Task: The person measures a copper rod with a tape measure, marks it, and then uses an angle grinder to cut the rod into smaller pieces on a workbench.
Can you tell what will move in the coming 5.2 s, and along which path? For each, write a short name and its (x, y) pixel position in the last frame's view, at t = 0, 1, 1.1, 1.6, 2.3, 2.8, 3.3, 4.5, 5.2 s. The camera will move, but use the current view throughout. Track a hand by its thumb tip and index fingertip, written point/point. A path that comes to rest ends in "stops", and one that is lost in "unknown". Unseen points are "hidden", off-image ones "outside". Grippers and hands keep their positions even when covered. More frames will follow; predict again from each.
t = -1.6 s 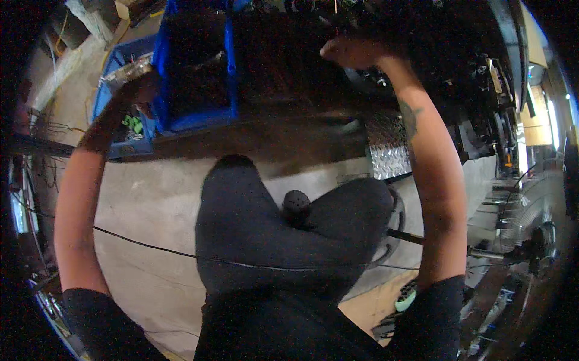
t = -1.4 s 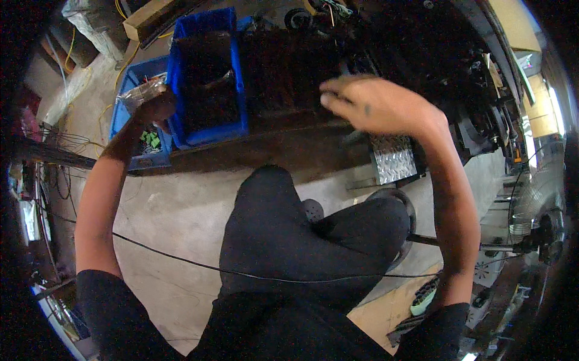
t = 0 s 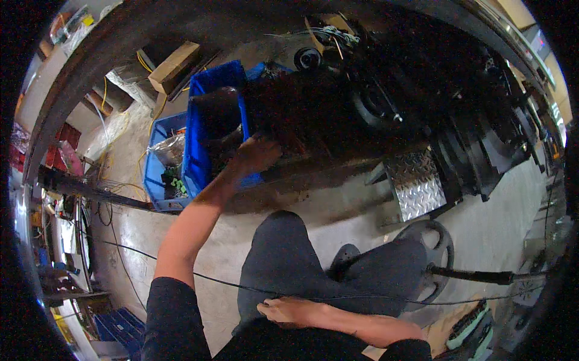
left hand: (275, 158)/(275, 151) (282, 159)/(285, 154) (281, 161)/(286, 156) (381, 164)/(402, 128) outside unknown
right hand: (268, 316)/(267, 311) (275, 297)/(275, 296) (272, 296)/(272, 295) (261, 301)/(262, 296) (238, 349)/(229, 340) unknown

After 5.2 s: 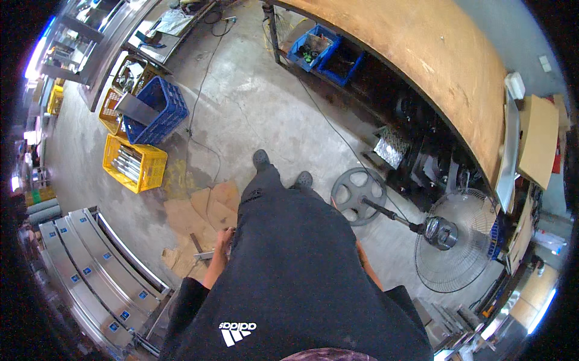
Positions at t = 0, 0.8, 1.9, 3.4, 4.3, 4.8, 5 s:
copper rod with brass fitting: (333, 186) (348, 211) (344, 178) (251, 72) (238, 68) (221, 76) (229, 70)
left hand: (231, 223)/(233, 226) (236, 208)/(238, 211) (241, 208)/(243, 209) (184, 168)/(189, 168) (222, 184)/(229, 184) (238, 189)/(244, 188) (240, 195)/(245, 195)
right hand: (345, 230)/(345, 240) (346, 216)/(347, 225) (348, 191)/(351, 197) (259, 74)/(267, 83) (247, 68)/(254, 68) (229, 69)/(240, 71) (236, 74)/(250, 71)

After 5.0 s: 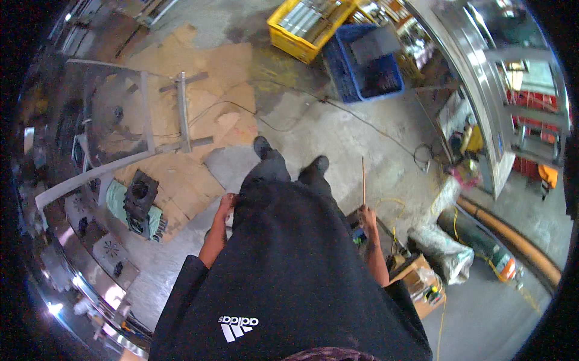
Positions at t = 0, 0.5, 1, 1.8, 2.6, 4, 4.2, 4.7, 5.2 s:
copper rod with brass fitting: (364, 189) (318, 124) (314, 66) outside outside outside outside outside outside
left hand: (233, 191)/(233, 193) (189, 144)/(193, 147) (200, 120)/(203, 126) outside outside outside outside outside unknown
right hand: (356, 199)/(353, 209) (325, 137)/(325, 147) (306, 95)/(309, 101) (299, 2)/(299, 9) outside outside outside outside outside

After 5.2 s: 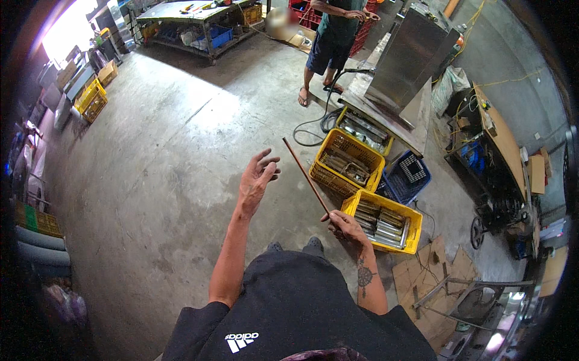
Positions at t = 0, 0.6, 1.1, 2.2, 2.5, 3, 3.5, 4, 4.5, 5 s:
copper rod with brass fitting: (309, 183) (303, 187) (308, 184) (266, 152) (267, 151) (276, 148) (284, 148) (265, 151) (229, 151) (197, 106)
left hand: (273, 163)/(270, 152) (245, 161)/(245, 154) (237, 163)/(239, 158) (276, 192)/(282, 188) (264, 194)/(269, 189) (265, 193)/(270, 187) (269, 192)/(274, 185) (255, 192)/(260, 184) (225, 192)/(229, 185) (189, 141)/(194, 139)
right hand: (331, 213)/(324, 222) (349, 205)/(343, 205) (372, 192)/(353, 196) (312, 258)/(318, 255) (323, 254)/(326, 254) (325, 264)/(331, 271) (328, 265)/(331, 272) (324, 266)/(331, 269) (295, 245)/(303, 249) (260, 181)/(270, 192)

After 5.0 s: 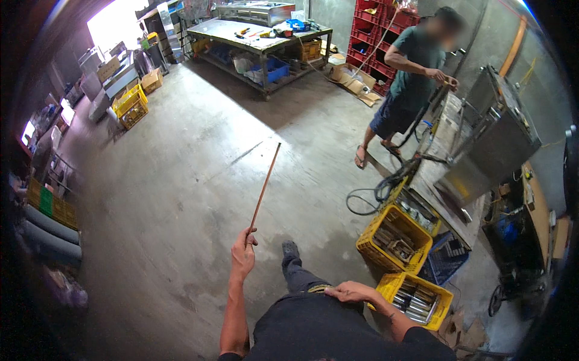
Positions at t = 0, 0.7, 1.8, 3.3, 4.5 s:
copper rod with brass fitting: (262, 192) (247, 148) (311, 107) (385, 86) (388, 96)
orange and yellow tape measure: hidden hidden hidden (422, 135) (411, 142)
left hand: (250, 237)/(255, 232) (219, 161)/(221, 162) (301, 110)/(300, 117) (380, 76)/(377, 77) (387, 82)/(384, 83)
right hand: (326, 292)/(331, 296) (249, 148)/(249, 145) (361, 142)/(363, 148) (392, 112)/(391, 115) (402, 157)/(402, 164)

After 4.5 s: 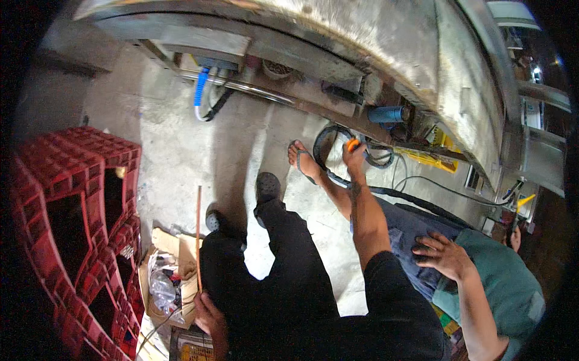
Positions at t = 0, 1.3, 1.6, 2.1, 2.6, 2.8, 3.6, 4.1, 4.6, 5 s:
copper rod with brass fitting: (198, 245) outside outside outside outside outside stops
orange and yellow tape measure: (354, 145) outside outside outside outside outside outside outside outside outside
left hand: (202, 294)/(201, 291) outside outside outside outside outside outside outside outside outside
right hand: (345, 143)/(363, 141) (246, 359)/(256, 355) outside outside outside outside outside outside stops

